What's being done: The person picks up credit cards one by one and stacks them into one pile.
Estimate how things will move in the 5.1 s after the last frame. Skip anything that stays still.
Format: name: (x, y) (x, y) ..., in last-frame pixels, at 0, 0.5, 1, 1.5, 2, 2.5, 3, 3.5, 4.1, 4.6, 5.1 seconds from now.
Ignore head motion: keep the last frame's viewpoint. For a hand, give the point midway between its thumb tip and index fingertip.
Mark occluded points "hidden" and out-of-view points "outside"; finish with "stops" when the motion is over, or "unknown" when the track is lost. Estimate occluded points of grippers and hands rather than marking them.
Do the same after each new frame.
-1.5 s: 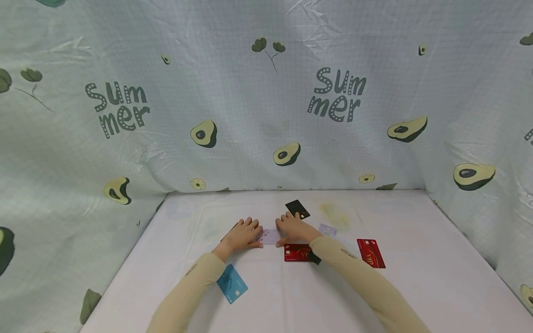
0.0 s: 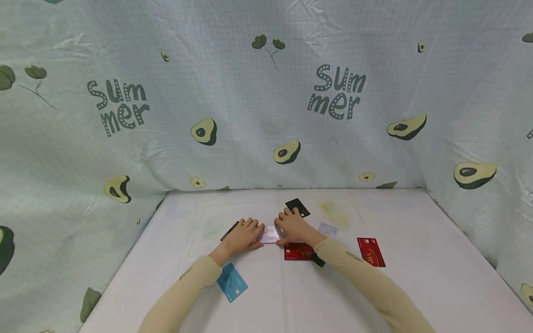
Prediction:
lilac card with floral pattern: (269, 234) (269, 233) (272, 234) (276, 237) (281, 241) (286, 243) (292, 247) (298, 249) stops
left hand: (260, 235) (259, 234) (262, 234) (265, 237) (269, 242) (274, 244) (279, 247) (283, 249) stops
right hand: (273, 234) (273, 233) (275, 234) (279, 238) (283, 242) (289, 244) (295, 249) (302, 249) (307, 250) stops

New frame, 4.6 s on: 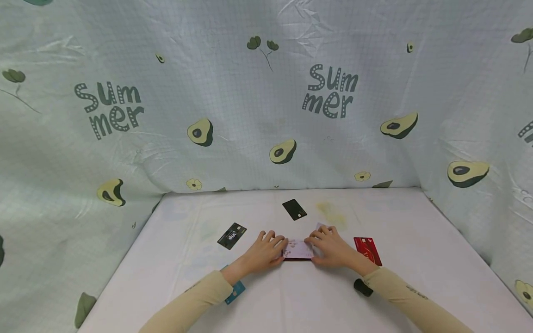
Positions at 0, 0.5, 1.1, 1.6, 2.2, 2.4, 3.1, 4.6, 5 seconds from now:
left hand: (283, 248) (282, 250) (283, 251) (283, 251) (284, 250) (284, 249) (280, 245) (287, 214) (287, 217)
right hand: (304, 250) (303, 252) (303, 253) (304, 253) (305, 251) (305, 250) (304, 237) (295, 215) (295, 219)

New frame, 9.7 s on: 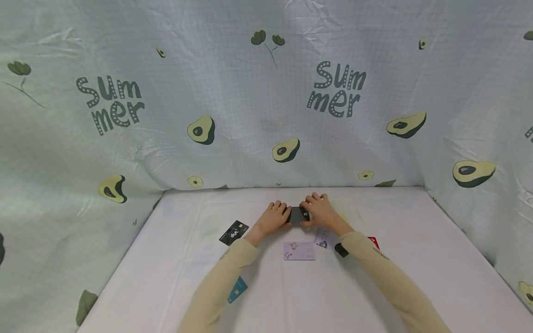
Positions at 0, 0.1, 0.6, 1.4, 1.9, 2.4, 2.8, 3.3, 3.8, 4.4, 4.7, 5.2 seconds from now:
plain black card with chip: (298, 215) (297, 215) (301, 219) (303, 233) (305, 244) (306, 252) (303, 255) (303, 256) (303, 255) (302, 254) stops
left hand: (287, 215) (287, 216) (289, 219) (291, 232) (293, 241) (291, 247) stops
right hand: (297, 215) (297, 216) (299, 219) (301, 233) (303, 242) (305, 249) stops

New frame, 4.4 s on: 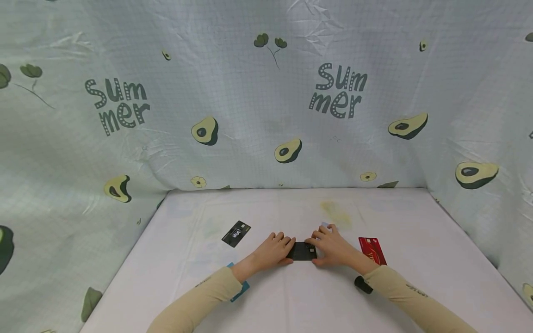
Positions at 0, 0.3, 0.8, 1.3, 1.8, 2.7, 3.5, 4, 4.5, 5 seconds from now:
pale lavender card with purple illustration: (326, 227) (326, 227) (326, 227) (326, 227) (326, 227) (326, 227) (326, 234) (327, 234) (329, 235) (331, 237)
left hand: (291, 250) (291, 250) (291, 250) (292, 250) (295, 250) (312, 247) (323, 240) stops
right hand: (305, 251) (305, 251) (305, 251) (306, 252) (310, 253) (330, 247) (329, 230) (326, 231) (330, 236) (334, 238)

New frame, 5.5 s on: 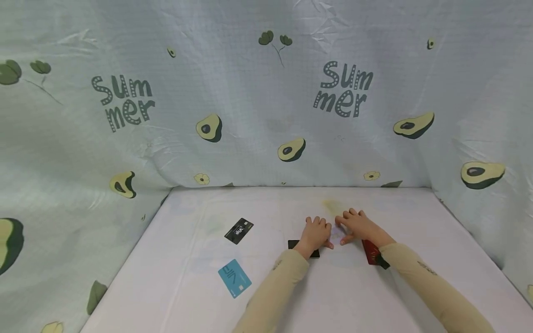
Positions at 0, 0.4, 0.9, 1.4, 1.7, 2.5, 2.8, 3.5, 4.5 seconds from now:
pale lavender card with purple illustration: (335, 235) (335, 235) (337, 236) (337, 236) (339, 237) (339, 236) (338, 236) (331, 246) (315, 249)
left hand: (325, 238) (326, 238) (327, 238) (328, 238) (329, 238) (325, 231) (325, 234) (317, 244) (303, 249)
right hand: (336, 236) (337, 235) (336, 236) (336, 237) (337, 237) (340, 236) (339, 236) (332, 246) (315, 250)

